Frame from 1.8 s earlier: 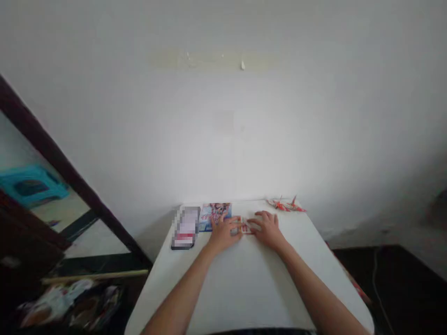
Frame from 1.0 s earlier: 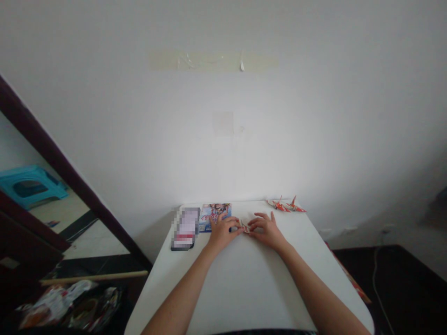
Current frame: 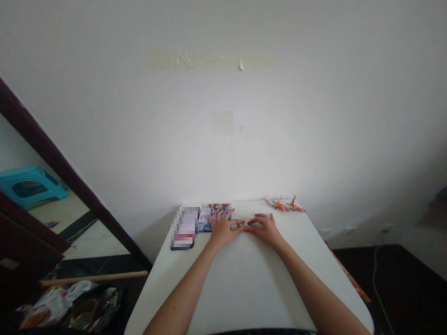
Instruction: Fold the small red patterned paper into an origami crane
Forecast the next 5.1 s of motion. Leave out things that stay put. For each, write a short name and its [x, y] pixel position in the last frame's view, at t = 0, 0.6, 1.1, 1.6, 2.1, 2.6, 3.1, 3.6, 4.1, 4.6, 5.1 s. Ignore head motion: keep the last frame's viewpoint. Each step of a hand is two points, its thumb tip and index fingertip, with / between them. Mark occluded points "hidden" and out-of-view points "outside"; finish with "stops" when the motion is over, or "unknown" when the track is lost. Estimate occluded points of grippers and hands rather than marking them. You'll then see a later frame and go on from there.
right hand: [247, 229]/[248, 224] [246, 225]/[247, 230] [247, 225]/[246, 228] [248, 226]/[247, 228] [247, 225]/[247, 228] [247, 225]/[247, 229] [247, 225]/[247, 229] [245, 226]/[246, 228] [252, 230]/[246, 226] [257, 232]/[247, 222] [248, 227]/[247, 225]

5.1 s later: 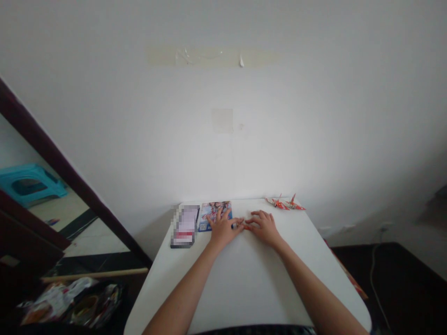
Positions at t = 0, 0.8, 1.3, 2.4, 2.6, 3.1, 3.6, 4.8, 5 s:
right hand: [247, 226]/[246, 223] [251, 228]/[246, 221] [256, 229]/[247, 221] [252, 225]/[250, 219] [252, 226]/[248, 219] [252, 226]/[247, 218] [250, 222]/[248, 220] [251, 227]/[243, 225] [250, 227]/[242, 226]

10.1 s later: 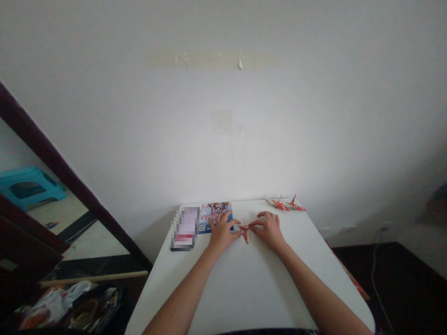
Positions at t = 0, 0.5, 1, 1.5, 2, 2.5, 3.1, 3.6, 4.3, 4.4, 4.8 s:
right hand: [252, 227]/[250, 226] [251, 225]/[250, 225] [251, 223]/[250, 221] [251, 229]/[247, 224] [250, 228]/[248, 224] [251, 229]/[248, 224] [253, 224]/[252, 226] [255, 231]/[249, 231] [252, 237]/[251, 235] [252, 238]/[251, 235] [251, 235]/[251, 234]

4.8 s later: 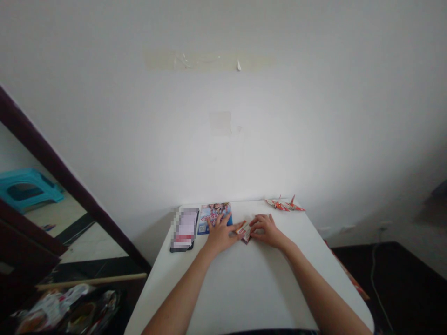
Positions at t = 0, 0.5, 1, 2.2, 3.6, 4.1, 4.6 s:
left hand: [243, 235]/[243, 224] [243, 236]/[243, 225] [243, 234]/[241, 224] [239, 226]/[238, 225] stops
right hand: [250, 235]/[250, 235] [251, 231]/[250, 231] [251, 224]/[249, 225] [251, 227]/[246, 219] [252, 228]/[247, 224] stops

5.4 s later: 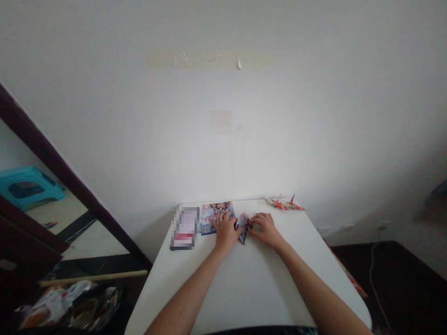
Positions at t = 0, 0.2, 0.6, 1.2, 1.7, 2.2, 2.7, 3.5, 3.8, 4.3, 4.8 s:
left hand: [238, 227]/[239, 225] [238, 227]/[239, 225] [243, 235]/[238, 225] [246, 241]/[238, 222] [246, 244]/[238, 222] [246, 243]/[238, 222] [247, 244]/[239, 223] [248, 242]/[239, 224] [247, 243]/[239, 223] [246, 232]/[239, 228] [243, 223]/[241, 225]

